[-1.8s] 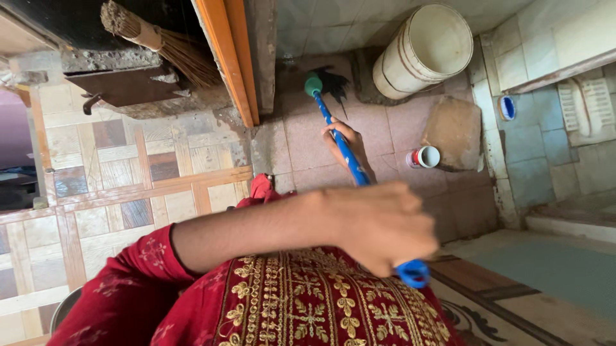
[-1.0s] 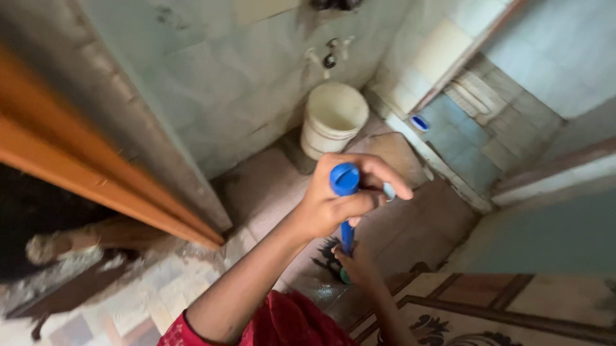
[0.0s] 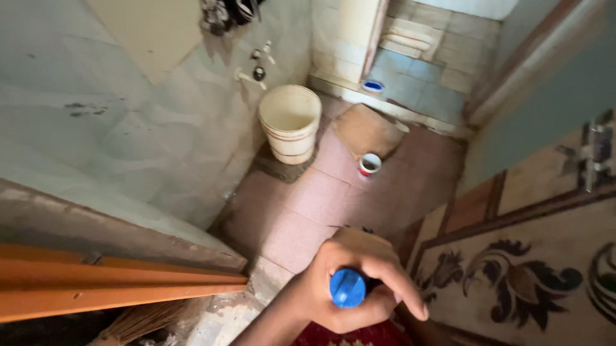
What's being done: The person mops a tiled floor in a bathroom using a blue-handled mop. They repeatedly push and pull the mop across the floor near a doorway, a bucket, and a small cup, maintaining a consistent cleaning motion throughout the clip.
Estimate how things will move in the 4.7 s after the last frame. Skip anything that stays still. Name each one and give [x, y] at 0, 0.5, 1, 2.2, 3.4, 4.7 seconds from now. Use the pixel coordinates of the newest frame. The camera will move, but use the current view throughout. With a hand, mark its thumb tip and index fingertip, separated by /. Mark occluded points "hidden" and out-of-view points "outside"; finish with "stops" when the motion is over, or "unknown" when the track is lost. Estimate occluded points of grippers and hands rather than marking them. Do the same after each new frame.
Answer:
blue-handled mop: [347, 286] [385, 271] [378, 262] [390, 252] [329, 259] [357, 240]
left hand: [390, 296]/[405, 311] [445, 325]/[465, 325] [469, 243]/[497, 241] [416, 329]/[428, 326] outside [354, 243]/[345, 196]
right hand: [357, 265]/[360, 265] [342, 285]/[345, 281] [343, 278]/[346, 273] [376, 231]/[379, 229] [241, 305]/[251, 290] [322, 243]/[327, 236]

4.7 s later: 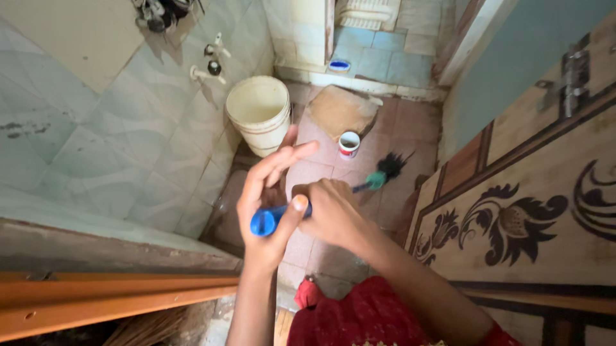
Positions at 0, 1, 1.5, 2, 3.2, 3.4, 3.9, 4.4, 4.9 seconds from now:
blue-handled mop: [322, 202] [333, 184] [355, 192] [317, 229] [289, 226] [279, 227] [326, 210] [330, 213] [309, 232]
left hand: [306, 200]/[287, 154] [302, 204]/[318, 199] [329, 231]/[343, 206] [279, 274]/[299, 280] [225, 191]/[178, 181] [197, 193]/[151, 192] [274, 200]/[257, 202] [277, 219]/[272, 223] [219, 246]/[227, 239]
right hand: [296, 216]/[302, 208] [303, 205]/[312, 203] [332, 222]/[332, 215] [262, 289]/[276, 277] [277, 233]/[283, 224] [272, 232]/[278, 227] [315, 208]/[322, 212] [321, 209]/[327, 210] [297, 221]/[308, 232]

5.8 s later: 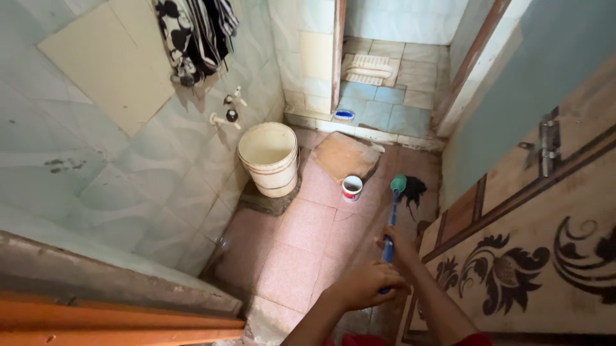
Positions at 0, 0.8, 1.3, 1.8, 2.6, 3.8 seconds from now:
blue-handled mop: [390, 235] [484, 258] [480, 267] [440, 266] [396, 227] [411, 184]
left hand: [397, 297]/[410, 292] [596, 270]/outside [555, 313]/outside [490, 331]/outside [424, 240]/[437, 235] [433, 218]/[428, 211]
right hand: [381, 229]/[383, 234] [503, 289]/[517, 291] [524, 325]/[551, 329] [474, 289]/[484, 290] [390, 228]/[394, 205] [394, 201]/[400, 203]

